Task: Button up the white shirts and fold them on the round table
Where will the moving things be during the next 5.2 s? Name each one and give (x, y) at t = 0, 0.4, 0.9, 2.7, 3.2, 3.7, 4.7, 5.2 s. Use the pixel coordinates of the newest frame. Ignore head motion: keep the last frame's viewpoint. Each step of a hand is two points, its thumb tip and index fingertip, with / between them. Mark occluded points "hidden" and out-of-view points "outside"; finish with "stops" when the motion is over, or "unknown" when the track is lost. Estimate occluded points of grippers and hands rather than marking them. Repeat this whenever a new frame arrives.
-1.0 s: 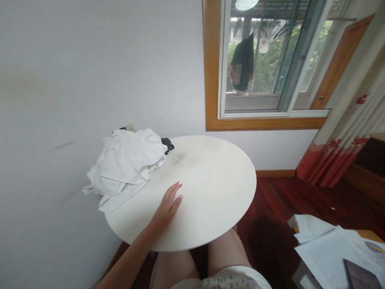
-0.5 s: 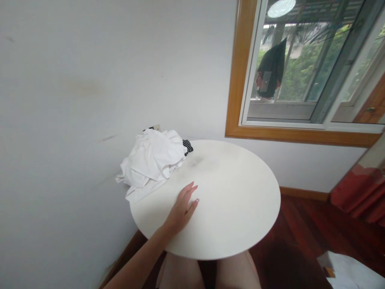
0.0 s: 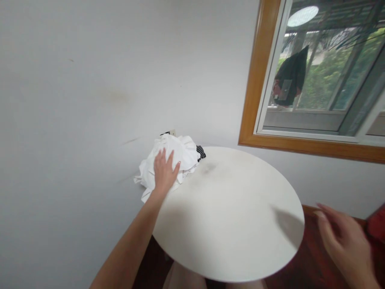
white button-up shirt: (171, 154) (171, 154) (171, 154) (176, 153) (200, 177) (199, 179) (231, 208) (236, 216)
left hand: (182, 164)/(176, 152) (209, 209)/(209, 192) (209, 208)/(209, 192) (167, 140)/(167, 140) (220, 182)/(220, 180) (223, 194)/(222, 195) (192, 178)/(192, 170) (187, 174)/(181, 168)
right hand: (298, 213)/(293, 200) (236, 210)/(235, 195) unknown

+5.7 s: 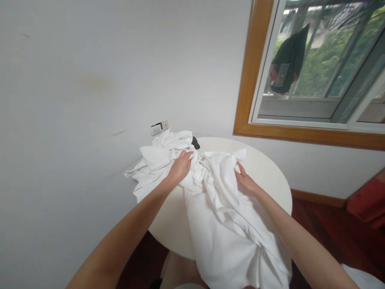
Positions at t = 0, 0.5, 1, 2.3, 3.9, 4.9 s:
left hand: (191, 159)/(194, 153) (184, 146)/(187, 140) (162, 137)/(162, 128) (220, 180)/(220, 170) (216, 160)/(214, 160) (210, 166)/(209, 161)
right hand: (234, 170)/(235, 162) (264, 150)/(261, 142) (299, 164)/(295, 161) (285, 135)/(284, 135) (253, 170)/(253, 170) (248, 165)/(246, 162)

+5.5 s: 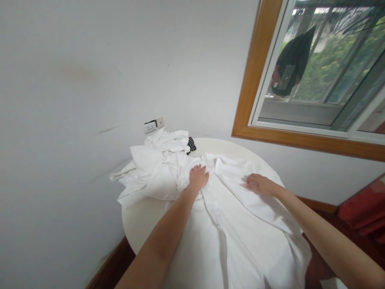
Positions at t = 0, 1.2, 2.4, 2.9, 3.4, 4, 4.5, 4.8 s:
left hand: (208, 173)/(205, 166) (222, 176)/(222, 170) (219, 170)/(223, 162) (220, 174)/(225, 172) (221, 178)/(222, 175) (218, 182)/(217, 173) (219, 182)/(219, 174) (216, 179)/(217, 172)
right hand: (246, 187)/(247, 185) (251, 184)/(249, 178) (248, 224)/(235, 208) (268, 224)/(254, 213) (268, 245)/(247, 233) (241, 180)/(242, 172) (239, 173)/(242, 169) (230, 178)/(234, 170)

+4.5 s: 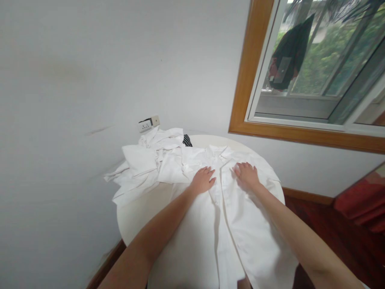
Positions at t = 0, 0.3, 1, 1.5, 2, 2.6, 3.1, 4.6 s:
left hand: (215, 179)/(215, 171) (211, 176)/(212, 169) (187, 160)/(188, 156) (135, 126)/(135, 124) (200, 162)/(203, 159) (205, 174)/(203, 166) (204, 176)/(202, 168) (219, 205)/(221, 189)
right hand: (234, 169)/(237, 166) (225, 175)/(230, 167) (229, 176)/(233, 168) unknown

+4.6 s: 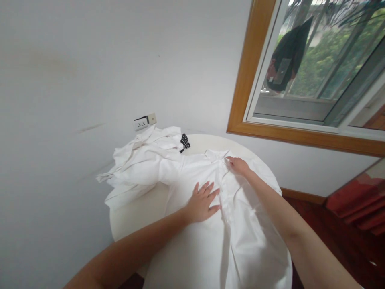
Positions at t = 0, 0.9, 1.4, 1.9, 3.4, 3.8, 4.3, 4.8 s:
left hand: (219, 207)/(220, 191) (219, 210)/(220, 192) (213, 163)/(215, 158) (212, 158)/(212, 152) (202, 167)/(203, 163) (203, 168)/(202, 162) (205, 172)/(204, 165) (204, 172)/(204, 165)
right hand: (231, 164)/(227, 159) (237, 168)/(235, 165) unknown

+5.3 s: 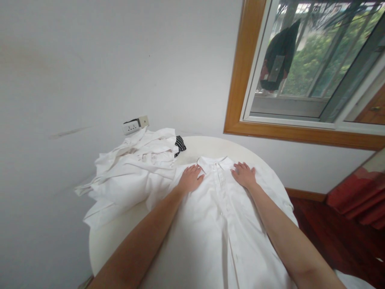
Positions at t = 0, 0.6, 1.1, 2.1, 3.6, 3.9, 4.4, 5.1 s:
right hand: (233, 170)/(235, 165) (234, 170)/(231, 166) (227, 168)/(231, 163) (228, 166)/(227, 162) (220, 170)/(219, 165) stops

